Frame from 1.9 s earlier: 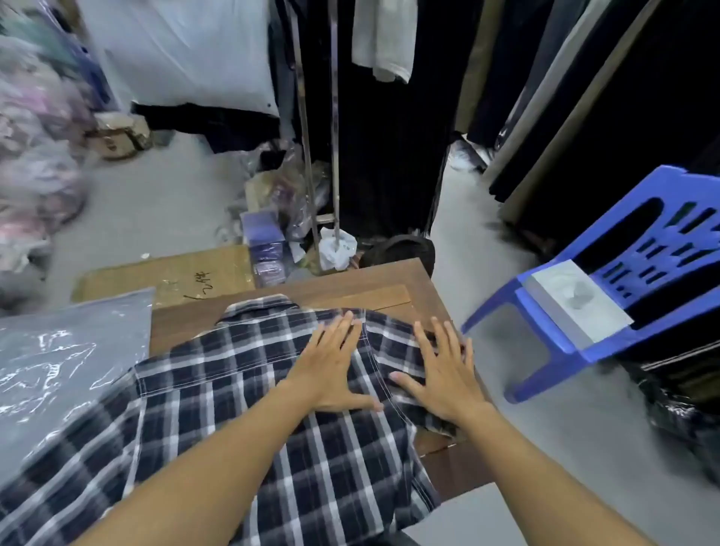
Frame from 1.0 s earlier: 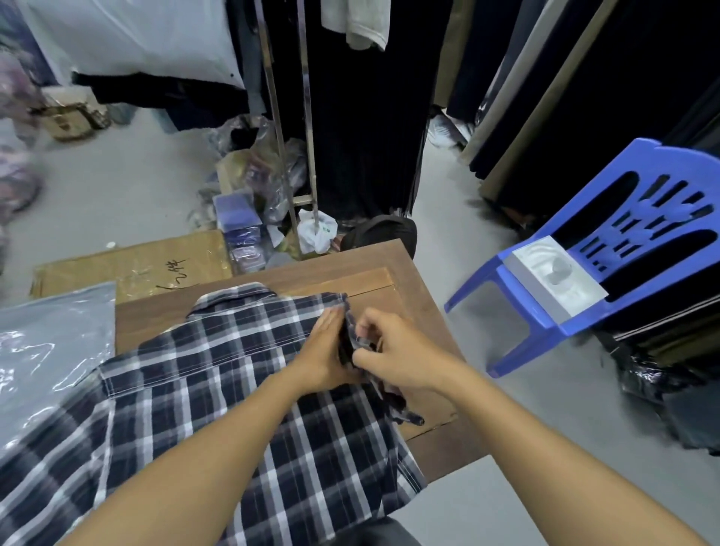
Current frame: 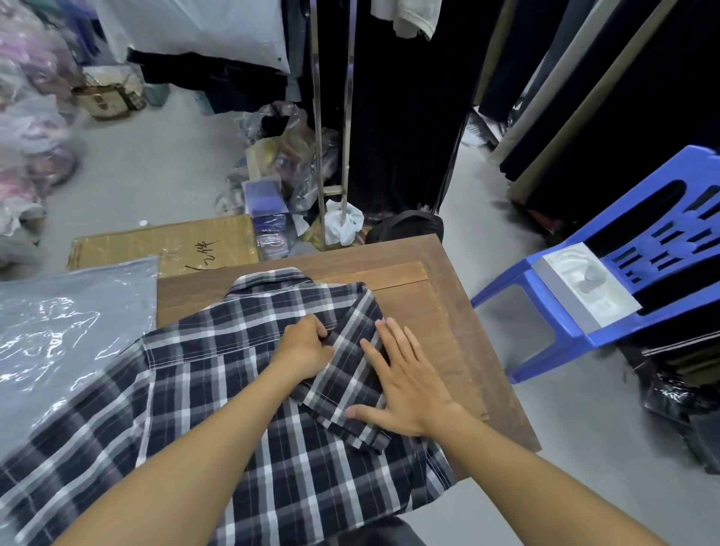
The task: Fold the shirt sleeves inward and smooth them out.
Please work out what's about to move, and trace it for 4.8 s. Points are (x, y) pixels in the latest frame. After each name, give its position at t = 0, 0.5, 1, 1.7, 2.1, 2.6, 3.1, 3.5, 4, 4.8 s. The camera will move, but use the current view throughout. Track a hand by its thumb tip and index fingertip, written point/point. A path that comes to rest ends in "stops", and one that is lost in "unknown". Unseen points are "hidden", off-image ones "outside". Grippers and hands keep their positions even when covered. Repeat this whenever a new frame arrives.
dark plaid shirt: (281, 433) (284, 438) (272, 433) (308, 400) (290, 415) (271, 423) (308, 402) (317, 395) (319, 390) (314, 403)
left hand: (331, 345)/(324, 333) (324, 359)/(313, 355) (148, 342)/(135, 344) (188, 305)/(173, 309) (134, 380)/(91, 381) (107, 359)/(76, 369) (259, 321)/(263, 340) (208, 336)/(203, 306) (221, 352)/(200, 299) (241, 377)/(201, 310)
right hand: (346, 406)/(365, 336) (325, 363)/(343, 306) (374, 324)/(378, 318) (389, 286)/(401, 272) (187, 419)/(193, 317) (180, 433)/(184, 322) (289, 316)/(284, 285) (214, 436)/(238, 336) (220, 442)/(240, 338) (238, 396)/(251, 321)

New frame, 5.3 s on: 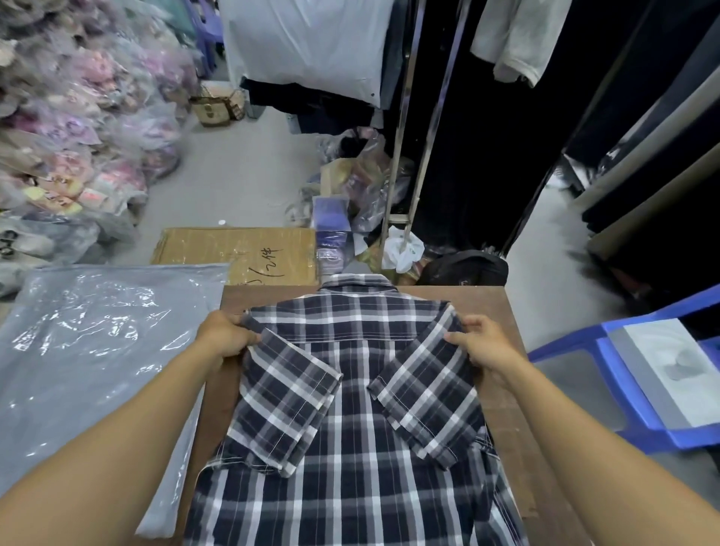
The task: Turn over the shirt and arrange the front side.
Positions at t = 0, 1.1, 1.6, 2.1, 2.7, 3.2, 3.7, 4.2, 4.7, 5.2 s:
dark plaid shirt: (354, 433) (340, 348) (335, 418) (340, 420) (341, 416) (342, 410) (338, 419) (342, 412) (348, 411) (345, 419)
left hand: (262, 339)/(253, 332) (232, 290)/(238, 274) (191, 430)/(208, 417) (243, 366)/(252, 372) (255, 362)/(256, 365) (252, 358)/(258, 364) (242, 412)/(249, 402) (338, 323)/(333, 292) (287, 323)/(261, 290) (344, 440)/(334, 329)
right hand: (444, 335)/(456, 325) (461, 260)/(472, 263) (471, 445)/(457, 438) (437, 378)/(439, 373) (434, 367)/(437, 369) (437, 357)/(436, 356) (437, 401)/(436, 392) (348, 326)/(357, 298) (401, 321)/(412, 292) (441, 372)/(464, 358)

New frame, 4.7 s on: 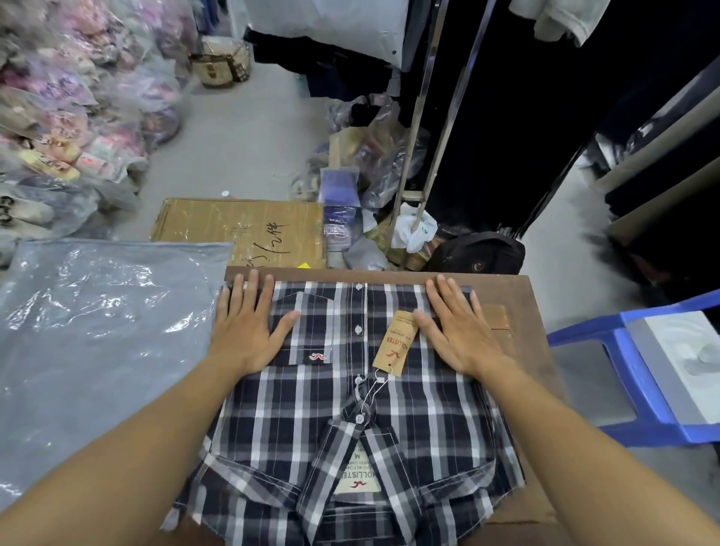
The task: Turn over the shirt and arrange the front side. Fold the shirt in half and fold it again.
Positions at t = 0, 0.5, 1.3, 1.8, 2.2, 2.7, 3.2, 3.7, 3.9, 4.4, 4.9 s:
dark plaid shirt: (358, 405) (355, 416) (347, 438) (286, 434) (285, 418) (292, 415) (287, 424) (288, 423) (287, 423) (376, 388) (398, 384)
left hand: (295, 310)/(266, 273) (355, 439)/(345, 318) (379, 442)/(369, 317) (226, 291)/(280, 325) (240, 331)/(249, 338) (305, 317)/(298, 281) (303, 320)/(297, 284) (294, 303)/(289, 284) (277, 283)/(276, 280) (267, 341)/(261, 344) (293, 353)/(277, 362)
right hand: (418, 312)/(429, 280) (458, 367)/(483, 353) (392, 351)/(396, 341) (225, 352)/(251, 354) (309, 329)/(323, 306) (313, 316)/(326, 277) (297, 386)/(329, 330) (327, 417)/(351, 373) (339, 437)/(365, 405) (431, 346)/(420, 327) (446, 322)/(428, 302)

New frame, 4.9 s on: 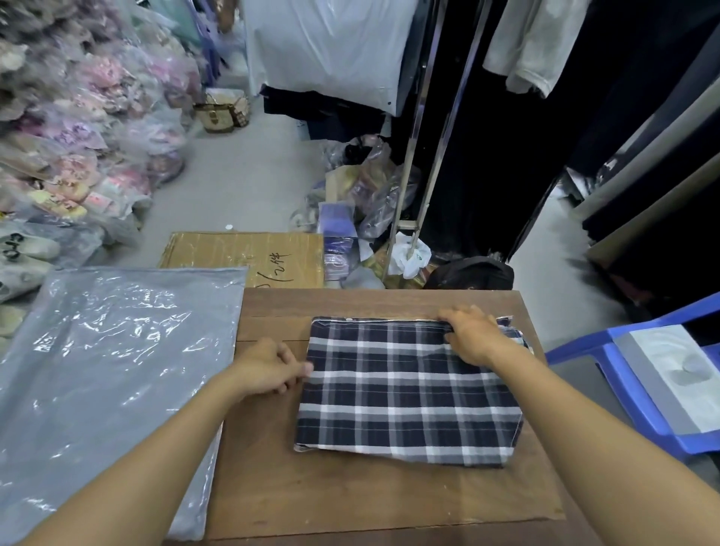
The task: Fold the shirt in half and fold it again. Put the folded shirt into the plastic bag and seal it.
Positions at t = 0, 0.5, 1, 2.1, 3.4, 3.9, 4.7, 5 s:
dark plaid shirt: (411, 388) (403, 375) (415, 383) (415, 383) (415, 383) (415, 383) (363, 387) (362, 387)
translucent plastic zip bag: (112, 388) (89, 394) (134, 379) (120, 417) (114, 402) (121, 393) (124, 397) (122, 400)
left hand: (311, 364)/(297, 373) (233, 284)/(190, 273) (280, 348)/(272, 314) (263, 325)/(255, 330) (217, 380)/(223, 310) (209, 360)/(216, 292) (246, 392)/(246, 313) (245, 399)/(251, 320)
right hand: (449, 332)/(431, 315) (367, 345)/(359, 332) (290, 282)/(295, 297) (264, 388)/(263, 382) (231, 409)/(261, 342) (251, 425)/(269, 346) (271, 366)/(265, 359) (273, 379)/(253, 362)

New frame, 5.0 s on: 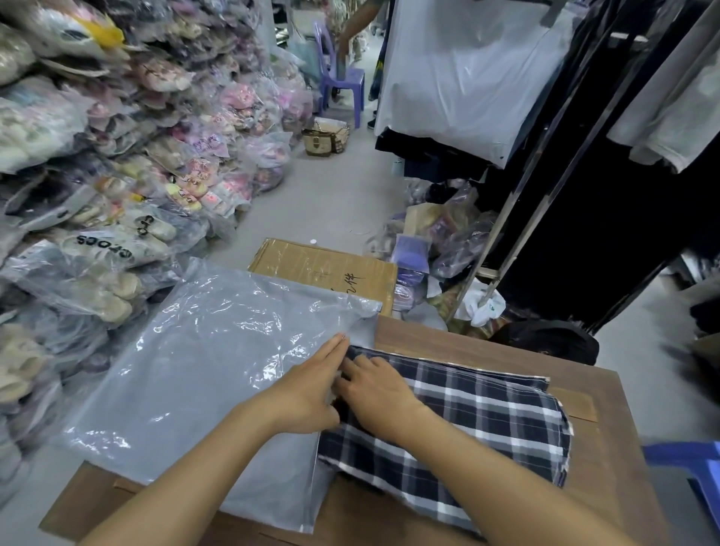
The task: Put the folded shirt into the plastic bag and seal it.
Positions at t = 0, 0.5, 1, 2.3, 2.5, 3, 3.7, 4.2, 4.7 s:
dark plaid shirt: (448, 433) (436, 428) (381, 414) (263, 385) (267, 389) (268, 387) (279, 389) (298, 386) (309, 388)
translucent plastic zip bag: (231, 383) (230, 387) (244, 387) (267, 386) (274, 392) (276, 386) (283, 385) (303, 383) (313, 385)
left hand: (331, 411)/(346, 338) (344, 419)/(357, 345) (364, 425)/(377, 349) (391, 425)/(406, 350) (405, 451)/(420, 371) (409, 314)/(419, 310) (420, 302)/(420, 312) (425, 290)/(428, 301) (437, 292)/(438, 305)
right hand: (352, 399)/(336, 377) (430, 362)/(429, 339) (386, 352)/(393, 344) (384, 369)/(377, 365) (432, 338)/(425, 351) (429, 324)/(427, 333) (418, 340)/(420, 351) (412, 467)/(419, 475) outside

